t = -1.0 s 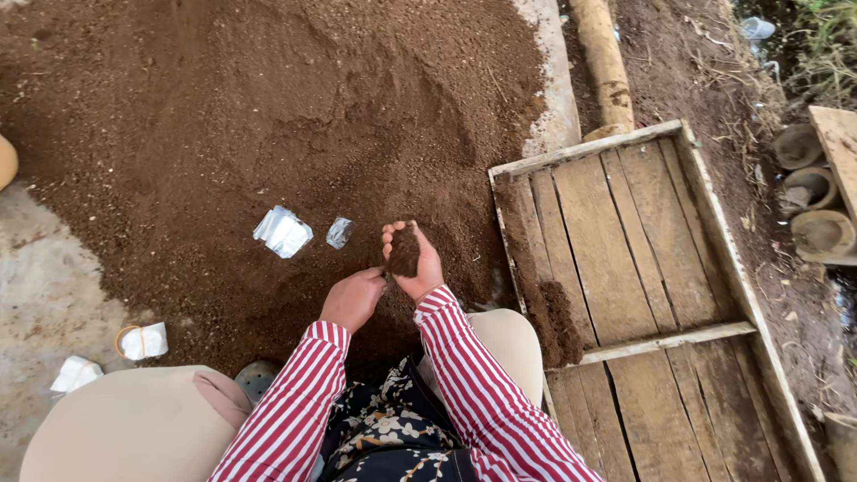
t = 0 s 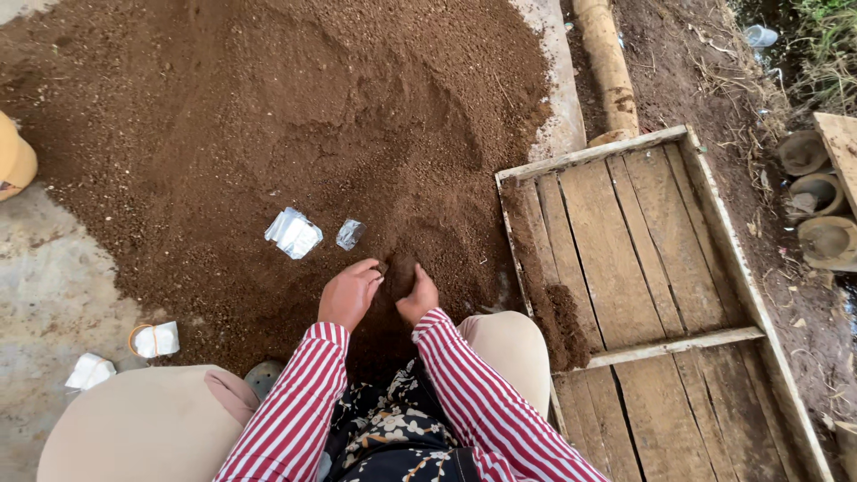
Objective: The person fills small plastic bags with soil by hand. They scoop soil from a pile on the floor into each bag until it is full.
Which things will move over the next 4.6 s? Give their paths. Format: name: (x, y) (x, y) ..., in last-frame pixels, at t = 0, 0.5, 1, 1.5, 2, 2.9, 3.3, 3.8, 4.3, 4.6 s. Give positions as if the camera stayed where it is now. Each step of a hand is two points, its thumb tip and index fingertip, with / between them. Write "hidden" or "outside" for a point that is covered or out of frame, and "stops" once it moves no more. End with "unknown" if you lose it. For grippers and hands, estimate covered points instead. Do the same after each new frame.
small soil-filled plastic bag: (382, 269) (392, 279) (400, 268) (360, 274) (364, 280) (381, 271) (509, 257) (544, 288) hidden hidden
small clear plastic bag: (348, 234) (348, 234) (348, 234) (348, 234) (348, 234) (348, 234) (348, 234) (348, 234) (351, 220) (393, 235)
left hand: (378, 283)/(380, 278) (391, 289)/(392, 286) (399, 280)/(400, 279) (342, 257)/(360, 266) (341, 261)/(364, 269) (352, 257)/(383, 254) (374, 249)/(378, 244) (315, 261)/(309, 257) (348, 224)/(339, 226) (384, 242)/(382, 240)
right hand: (412, 256)/(404, 261) (421, 223)/(396, 245) (400, 272)/(391, 251) (421, 255)/(416, 261) (408, 229)/(392, 238) (385, 286)/(386, 258) (520, 261)/(506, 253) (546, 284)/(544, 282) (523, 260)/(533, 245) (426, 247)/(425, 236)

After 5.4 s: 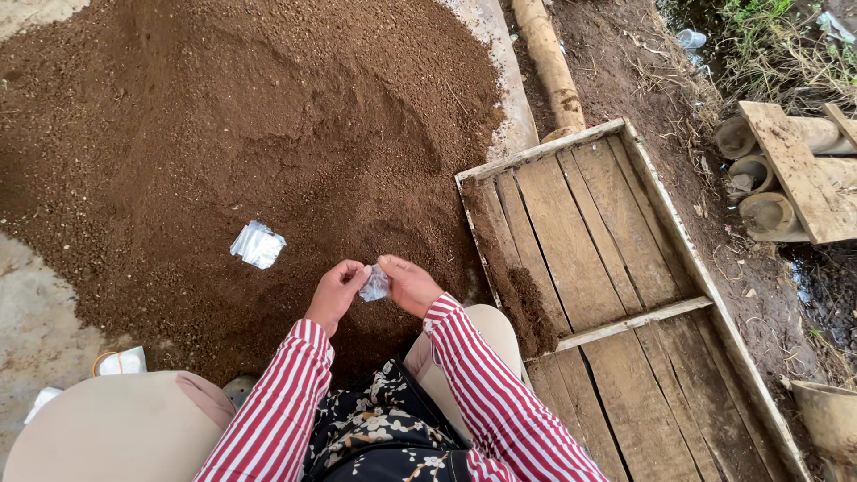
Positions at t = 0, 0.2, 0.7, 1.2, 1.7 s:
small clear plastic bag: (374, 284) (372, 292) (358, 295) (361, 294) (360, 275)
left hand: (370, 270)/(371, 275) (364, 261)/(373, 285) (357, 297)/(354, 302) (362, 298)/(358, 304) (360, 290)/(359, 290)
right hand: (376, 262)/(370, 266) (369, 267)/(366, 275) (395, 282)/(387, 286) (376, 225)/(361, 238) (393, 243)/(386, 251)

